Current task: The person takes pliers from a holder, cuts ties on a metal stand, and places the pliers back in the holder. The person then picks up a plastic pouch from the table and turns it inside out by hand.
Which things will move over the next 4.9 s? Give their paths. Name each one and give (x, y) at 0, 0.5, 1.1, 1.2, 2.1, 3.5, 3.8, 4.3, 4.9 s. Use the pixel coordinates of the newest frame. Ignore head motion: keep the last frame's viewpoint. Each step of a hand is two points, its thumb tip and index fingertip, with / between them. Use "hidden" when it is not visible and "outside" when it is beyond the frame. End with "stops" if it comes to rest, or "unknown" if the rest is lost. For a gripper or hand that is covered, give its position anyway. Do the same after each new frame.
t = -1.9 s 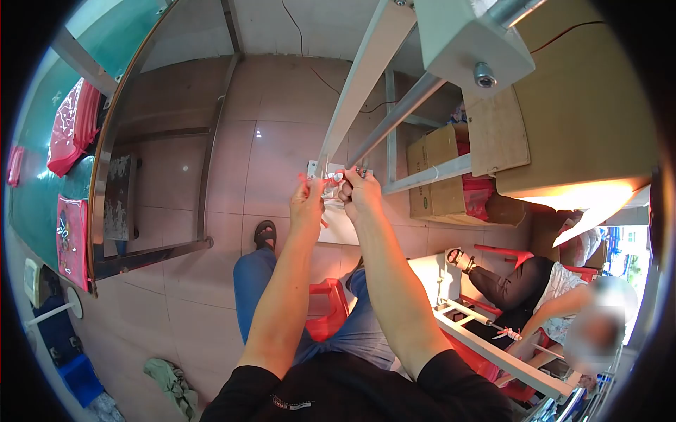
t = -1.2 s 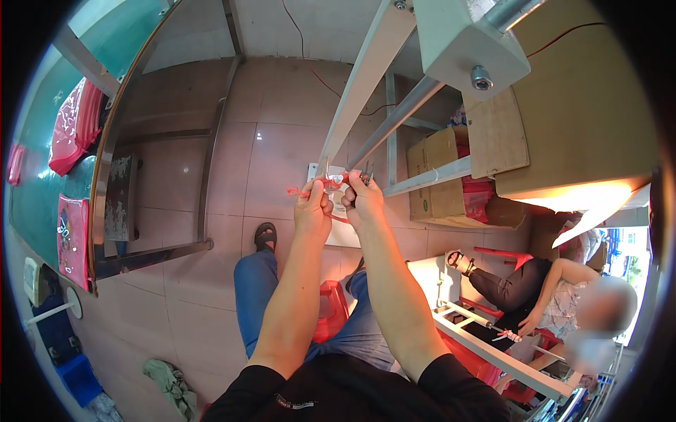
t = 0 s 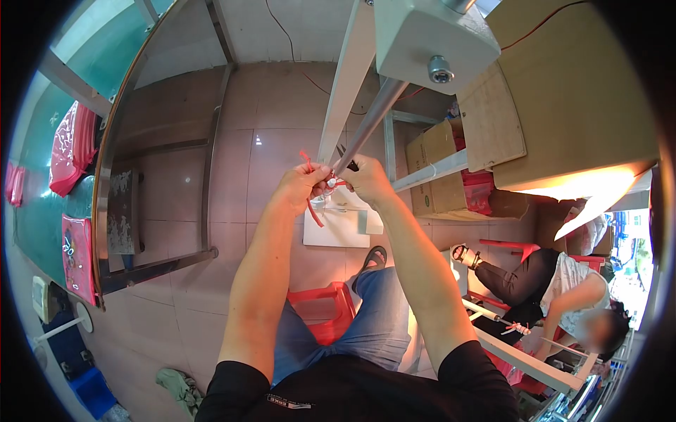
black thread snips: (350, 161) (369, 166) (349, 197) (349, 198) (318, 296) (85, 205) stops
red ribbon strip: (315, 188) (311, 189) (312, 197) (314, 200) (279, 314) (238, 326) (296, 305) (329, 185) (324, 186)
left hand: (326, 169)/(325, 168) (317, 170)/(321, 171) (321, 202)/(327, 204) (319, 203)/(327, 205) (256, 282)/(272, 283) (218, 308)/(228, 316) (277, 283)/(290, 287) (305, 179)/(302, 165) (311, 184)/(312, 187)
right hand: (336, 171)/(337, 170) (356, 175)/(358, 170) (338, 201)/(338, 202) (336, 203)/(336, 204) (309, 316)/(305, 305) (231, 311)/(231, 295) (317, 323)/(315, 319) (364, 181)/(361, 180) (338, 181)/(335, 179)

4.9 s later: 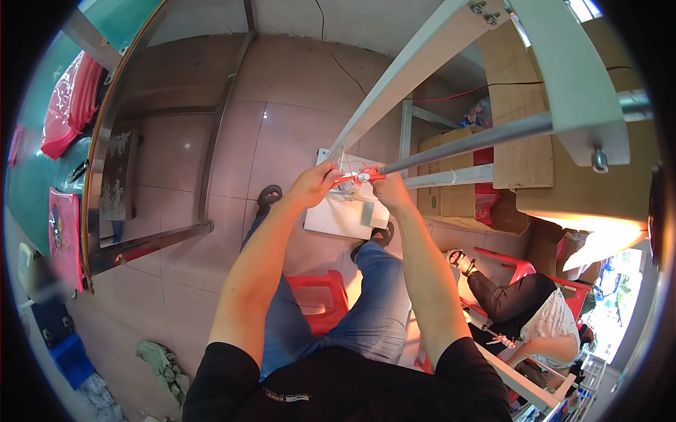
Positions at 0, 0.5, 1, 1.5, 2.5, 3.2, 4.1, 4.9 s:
red ribbon strip: (349, 178) (349, 179) (348, 177) (348, 226) (340, 175) (338, 172) (345, 174) (348, 170)
left hand: (337, 174)/(335, 177) (336, 190)/(340, 194) (338, 183)/(337, 180) (352, 231)/(354, 241) (329, 161)/(338, 170) (348, 155)/(349, 169) (353, 164)/(350, 164) (346, 158)/(346, 162)
right hand: (364, 175)/(361, 172) (366, 185)/(363, 186) (368, 179)/(364, 179) (365, 231)/(362, 230) (375, 180)/(375, 177) (358, 159)/(360, 157) (361, 170)/(358, 161) (353, 165)/(353, 169)

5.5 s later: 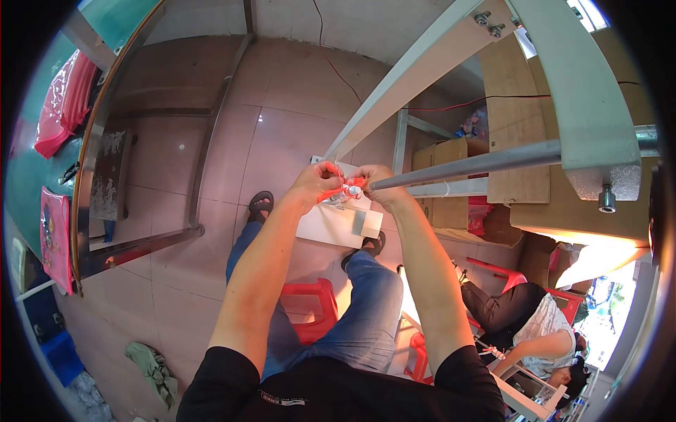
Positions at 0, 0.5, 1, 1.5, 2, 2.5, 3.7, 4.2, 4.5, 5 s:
red ribbon strip: (339, 179) (344, 185) (344, 185) (344, 185) (346, 183) (347, 184) (343, 191) (349, 191) (349, 191) (344, 191)
left hand: (342, 179)/(340, 174) (341, 184)/(343, 178) (340, 183)/(343, 179) (343, 182)/(342, 177) (342, 182)/(341, 178) (342, 182)/(341, 177) (328, 191)/(326, 191) (329, 185)/(331, 187) (333, 197)/(333, 198) (325, 168)/(330, 176)
right hand: (351, 181)/(350, 182) (349, 183)/(349, 185) (348, 185)/(346, 182) (350, 186)/(349, 181) (348, 188)/(349, 179) (349, 184)/(350, 178) (373, 196)/(371, 190) (369, 203)/(367, 200) (375, 199)/(373, 199) (379, 172)/(373, 175)

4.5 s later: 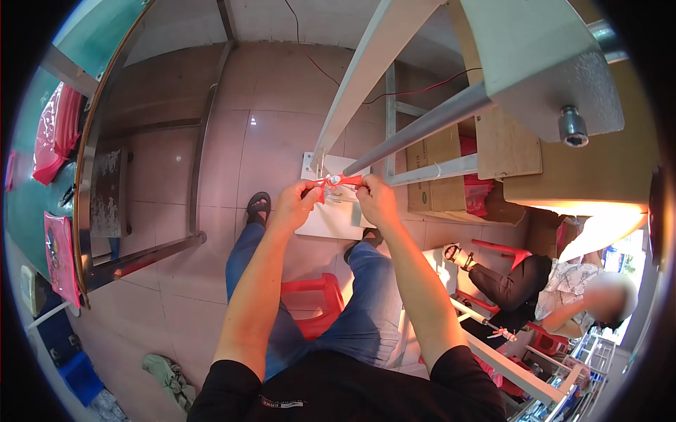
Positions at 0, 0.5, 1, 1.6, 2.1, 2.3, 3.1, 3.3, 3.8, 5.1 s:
left hand: (317, 189)/(318, 190) (306, 161)/(312, 168) (314, 158)/(313, 169) (318, 163)/(318, 166) (337, 167)/(334, 167) (333, 167)/(331, 166) (330, 171)/(327, 166) (329, 173)/(328, 168) (327, 177)/(327, 168) (303, 167)/(310, 172)
right hand: (362, 187)/(360, 187) (361, 159)/(356, 163) (353, 156)/(354, 163) (355, 156)/(355, 161) (325, 154)/(327, 158) (339, 160)/(339, 160) (336, 175)/(337, 177) (336, 175)/(337, 178) (335, 170)/(333, 173) (342, 168)/(346, 170)

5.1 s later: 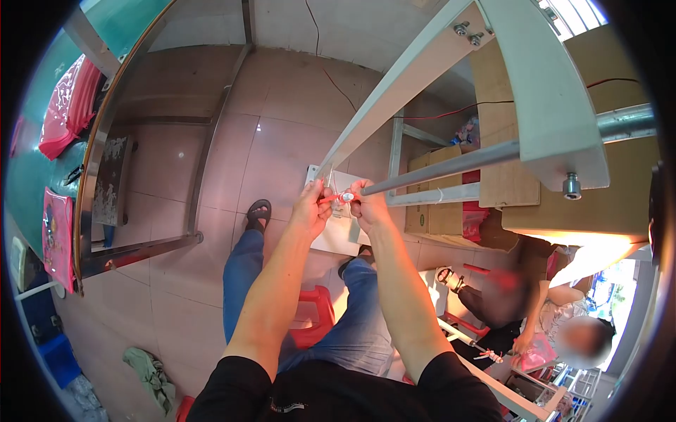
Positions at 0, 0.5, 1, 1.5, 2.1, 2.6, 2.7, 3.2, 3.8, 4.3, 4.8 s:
black thread snips: (73, 175) (73, 175) (73, 175) (73, 175) (73, 175) (73, 175) (73, 175) (73, 175) (73, 175) (75, 158) hidden
left hand: (316, 180)/(322, 186) (316, 185)/(320, 189) (349, 206)/(346, 179) (357, 197)/(349, 197) (351, 211)/(348, 196) (262, 302)/(251, 280) (260, 313)/(245, 290) (183, 317)/(166, 300) (62, 248)/(50, 238) (66, 185)/(66, 180) unknown
right hand: (353, 185)/(357, 188) (353, 192)/(355, 191) (352, 216)/(351, 197) (361, 214)/(366, 198) (376, 292)/(382, 281) (385, 319)/(396, 308) (383, 319)/(394, 308) (379, 314)/(389, 303) (373, 313)/(383, 301) (371, 307)/(380, 298) (363, 298)/(371, 289)

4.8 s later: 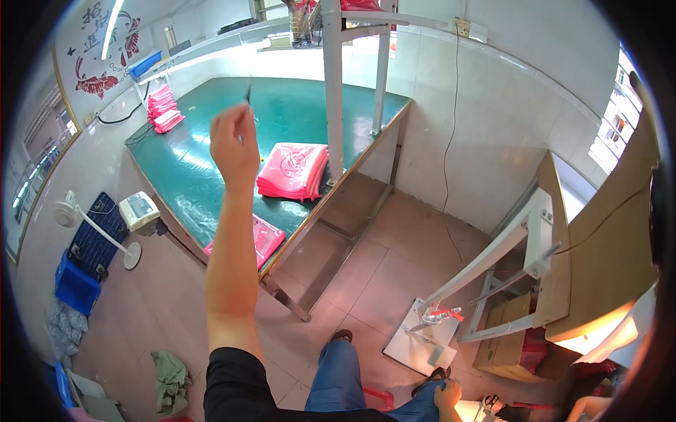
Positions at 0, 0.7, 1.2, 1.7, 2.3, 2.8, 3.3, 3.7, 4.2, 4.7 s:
black thread snips: (247, 98) (280, 19) hidden hidden hidden hidden hidden hidden hidden hidden
pink printed plastic pouch: (259, 238) (259, 238) (259, 238) (246, 255) (334, 308) (435, 391) (444, 399) (447, 397) (448, 397) (439, 394)
left hand: (247, 115)/(245, 108) (276, 15)/(277, 8) (256, 245)/(245, 222) (252, 282)/(247, 278) (321, 367)/(323, 360) (423, 401)/(425, 381) (438, 405)/(441, 397) (440, 404)/(443, 399) (447, 404)/(448, 402) (433, 392)/(433, 388)
right hand: (439, 386)/(447, 381) (440, 398)/(439, 402) (448, 381)/(447, 382) (453, 401)/(455, 398) (448, 386)/(440, 380) (470, 400)/(471, 389) (473, 408)/(475, 397) (476, 402)/(475, 395) (480, 400)/(480, 390) (477, 400)/(478, 396)

